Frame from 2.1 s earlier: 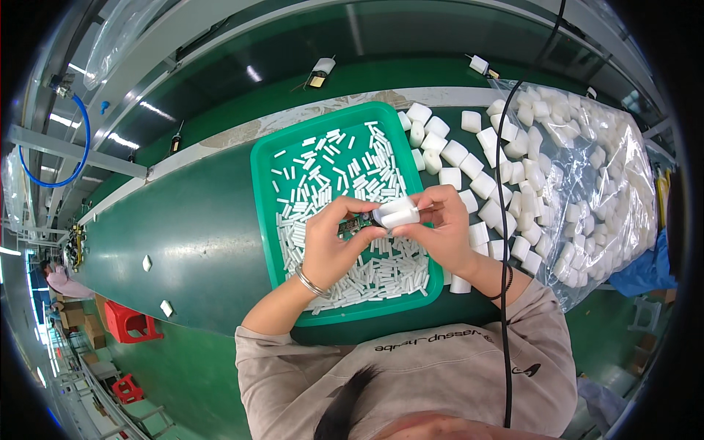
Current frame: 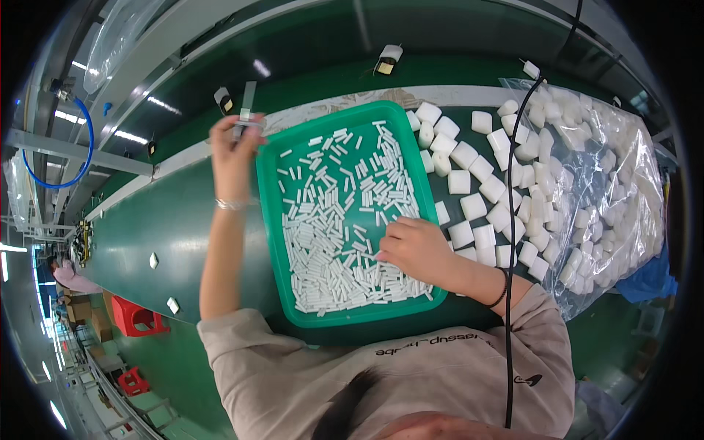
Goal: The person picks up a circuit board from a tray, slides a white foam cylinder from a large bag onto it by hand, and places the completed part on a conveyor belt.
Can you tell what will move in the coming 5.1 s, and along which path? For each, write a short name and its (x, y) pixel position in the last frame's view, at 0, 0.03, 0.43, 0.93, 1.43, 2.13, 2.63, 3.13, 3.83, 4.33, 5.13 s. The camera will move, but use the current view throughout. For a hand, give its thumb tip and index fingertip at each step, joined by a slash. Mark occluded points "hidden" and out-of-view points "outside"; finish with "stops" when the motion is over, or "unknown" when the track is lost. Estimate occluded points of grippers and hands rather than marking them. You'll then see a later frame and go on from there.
circuit board with grey end cap: (242, 128) (257, 142) (340, 224) (357, 228) (367, 238) (359, 223) (356, 225) (360, 228) (355, 238) (354, 242) (298, 180)
white foam cylinder: (441, 164) (441, 164) (441, 164) (441, 164) (441, 164) (438, 164) (419, 184) (400, 215) (396, 237) (394, 241) (319, 173)
small white tube: hidden hidden (404, 194) (389, 212) (385, 228) (369, 206) (367, 202) (375, 216) (379, 230) hidden hidden
left hand: (244, 128)/(230, 118) (273, 138)/(258, 123) (358, 216)/(352, 188) (374, 240)/(370, 199) (377, 238)/(382, 212) (365, 222)/(364, 204) (363, 224)/(363, 201) (371, 231)/(372, 204) (376, 246)/(354, 219) (383, 250)/(368, 222) (325, 184)/(316, 158)
right hand: (383, 259)/(387, 250) (384, 259)/(389, 251) (413, 198)/(408, 186) (408, 214)/(404, 203) (402, 226)/(401, 220) (431, 169)/(439, 138) (426, 192)/(432, 170) (405, 220)/(405, 193) (404, 236)/(406, 212) (396, 255)/(412, 235) (393, 231)/(403, 190)

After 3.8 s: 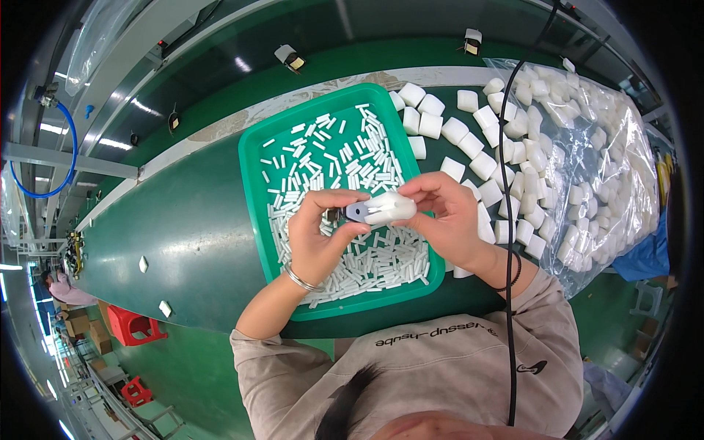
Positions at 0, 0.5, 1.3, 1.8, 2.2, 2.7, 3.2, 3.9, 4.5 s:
circuit board with grey end cap: (349, 213) (348, 219) (287, 150) (170, 123) (189, 121) stops
white foam cylinder: (391, 209) (389, 214) (308, 140) (167, 120) (179, 117) stops
circuit board with grey end cap: (174, 121) (174, 121) (174, 121) (174, 121) (202, 60) hidden (331, 200) (348, 205) (349, 215)
small white tube: hidden hidden hidden hidden hidden (370, 212) (408, 174) (379, 201) (379, 214)
left hand: (371, 224)/(347, 197) (378, 228)/(362, 200) (316, 164)/(306, 139) (171, 115)/(160, 126) (226, 92)/(220, 86) (236, 77)/(231, 73) (351, 204)/(343, 177) (365, 213)/(360, 174) (368, 223)/(370, 201)
right hand: (399, 212)/(400, 188) (392, 233)/(408, 209) (387, 208)/(396, 165) (372, 244)/(361, 208) (379, 253)/(370, 240) (376, 220)/(375, 209) (409, 177)/(403, 163) (396, 200)/(394, 192) (404, 216)/(394, 208)

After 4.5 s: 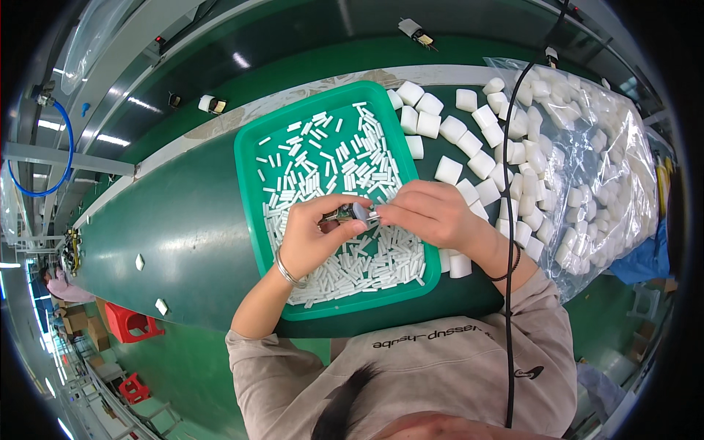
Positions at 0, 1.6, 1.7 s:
circuit board with grey end cap: (344, 214) (335, 196) (334, 197)
white foam cylinder: (408, 120) (375, 193) (374, 193)
small white tube: (374, 214) (353, 188) (352, 188)
left hand: (363, 223)/(365, 201) (346, 204)/(343, 177) (346, 205)/(343, 177)
right hand: (399, 217)/(389, 208) (381, 198)/(383, 169) (382, 199)/(384, 170)

